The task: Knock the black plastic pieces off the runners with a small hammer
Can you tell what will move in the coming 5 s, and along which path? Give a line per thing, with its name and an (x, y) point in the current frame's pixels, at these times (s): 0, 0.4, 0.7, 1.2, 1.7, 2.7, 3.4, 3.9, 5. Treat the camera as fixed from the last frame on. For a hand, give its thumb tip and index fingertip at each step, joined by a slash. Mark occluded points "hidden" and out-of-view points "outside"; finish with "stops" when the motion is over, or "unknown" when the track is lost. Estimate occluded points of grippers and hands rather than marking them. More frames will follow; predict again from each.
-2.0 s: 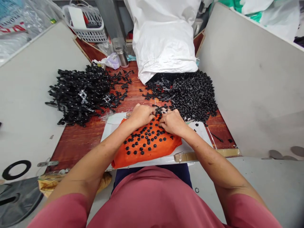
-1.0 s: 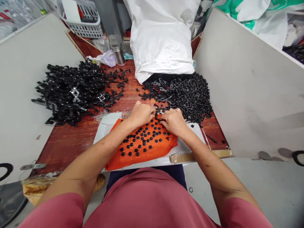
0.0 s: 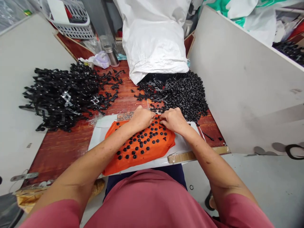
black plastic runner: hidden hidden hidden hidden hidden hidden (151, 110) (136, 130) hidden
left hand: (152, 118)/(151, 121) (151, 119)/(150, 122) (155, 117)/(155, 119) (159, 124)/(157, 126) (156, 116)/(155, 119) (147, 124)/(146, 127) (143, 117)/(143, 120) (138, 131)/(141, 127) unknown
right hand: (161, 120)/(161, 122) (159, 119)/(160, 121) (168, 117)/(166, 119) (164, 121)/(163, 124) (167, 127)/(165, 127) (159, 124)/(160, 125) (155, 106)/(152, 107) (139, 149)/(138, 150) unknown

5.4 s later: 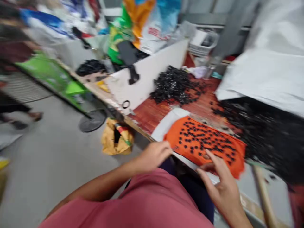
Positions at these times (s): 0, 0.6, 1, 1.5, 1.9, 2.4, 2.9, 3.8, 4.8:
small hammer with green head and wooden handle: (263, 190) (256, 189) (251, 189) (229, 179) (224, 175) (219, 174) (219, 175) (203, 161) (194, 157)
left hand: (173, 152)/(170, 157) (176, 137)/(173, 145) (179, 140)/(173, 146) (178, 141)/(172, 146) (178, 141)/(172, 147) (179, 141)/(171, 146) (179, 139)/(172, 146) (178, 141)/(172, 147) (178, 142)/(173, 148)

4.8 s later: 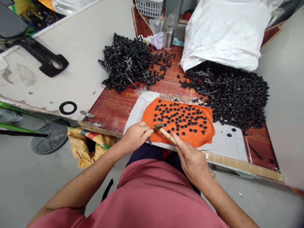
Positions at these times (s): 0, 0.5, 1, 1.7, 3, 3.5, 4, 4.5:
small hammer with green head and wooden handle: (171, 139) (158, 135) (180, 127) (185, 138) (173, 131) (182, 131) (180, 132) (168, 125)
black plastic runner: (149, 138) (152, 142) (146, 123) (147, 124) (146, 128) (144, 120) stops
left hand: (151, 130)/(149, 137) (152, 139)/(156, 132) (148, 126)/(148, 129) (149, 125)/(148, 127) (146, 136)/(146, 135) (153, 115)/(148, 112) stops
right hand: (179, 148)/(174, 134) (160, 144)/(159, 147) (178, 139)/(174, 133) (188, 146)/(183, 137) (181, 140)/(175, 126) (188, 142)/(184, 129) (187, 142)/(183, 129) (178, 134)/(172, 119)

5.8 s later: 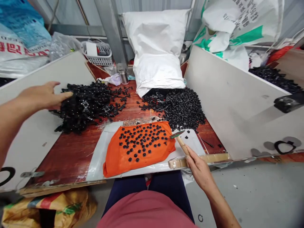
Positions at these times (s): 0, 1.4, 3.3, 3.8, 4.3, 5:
small hammer with green head and wooden handle: (184, 147) (182, 146) (184, 144) (137, 139) (134, 143) (151, 143)
black plastic runner: hidden (133, 116) (115, 141) (116, 142) (116, 143) (117, 150)
left hand: (75, 91)/(61, 86) (139, 117)/(136, 121) (118, 142)/(119, 145) (118, 143)/(119, 145) (117, 144)/(118, 147) (116, 150)/(114, 156)
right hand: (188, 155)/(184, 144) (187, 155)/(182, 146) (187, 153)/(186, 145) (144, 147)/(137, 135) (143, 149)/(135, 139) (159, 152)/(152, 140)

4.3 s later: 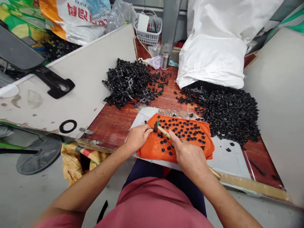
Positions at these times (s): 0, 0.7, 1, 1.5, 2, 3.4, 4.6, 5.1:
small hammer with green head and wooden handle: (168, 136) (190, 144) (191, 145) (189, 146) (185, 144) (176, 143) (181, 140) (179, 141)
black plastic runner: (150, 129) (152, 137) (150, 138) (153, 139) (152, 140) (138, 136) (159, 144) (166, 159)
left hand: (151, 130)/(150, 133) (152, 137)/(148, 141) (151, 133)/(147, 139) (155, 134)/(150, 141) (156, 136)/(151, 141) (142, 134)/(142, 136) (164, 146)/(165, 141) (167, 163)/(170, 157)
right hand: (178, 146)/(170, 131) (198, 157)/(194, 140) (199, 159)/(195, 143) (198, 159)/(193, 143) (193, 156)/(188, 140) (183, 153)/(178, 138) (181, 152)/(175, 145) (170, 156)/(171, 155)

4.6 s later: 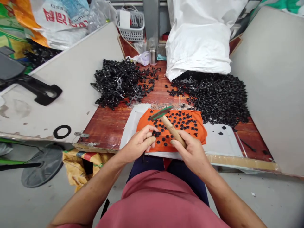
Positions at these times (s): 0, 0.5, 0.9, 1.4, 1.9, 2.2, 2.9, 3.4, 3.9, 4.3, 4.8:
small hammer with green head and wooden handle: (172, 129) (171, 130) (184, 133) (186, 136) (183, 136) (178, 135) (169, 132) (212, 141) stops
black plastic runner: (152, 136) (160, 149) (146, 137) (149, 134) (149, 134) (150, 135) (151, 132) hidden hidden hidden hidden
left hand: (157, 137)/(158, 133) (161, 153)/(164, 147) (148, 128)/(146, 128) (150, 124)/(149, 127) (150, 124)/(149, 127) (150, 125)/(150, 126) (149, 127)/(149, 128) unknown
right hand: (172, 140)/(168, 135) (164, 146)/(165, 145) (183, 144)/(180, 141) (185, 146)/(183, 142) (183, 146)/(181, 141) (184, 144)/(179, 133) (177, 141)/(171, 127) (215, 150)/(212, 138) unknown

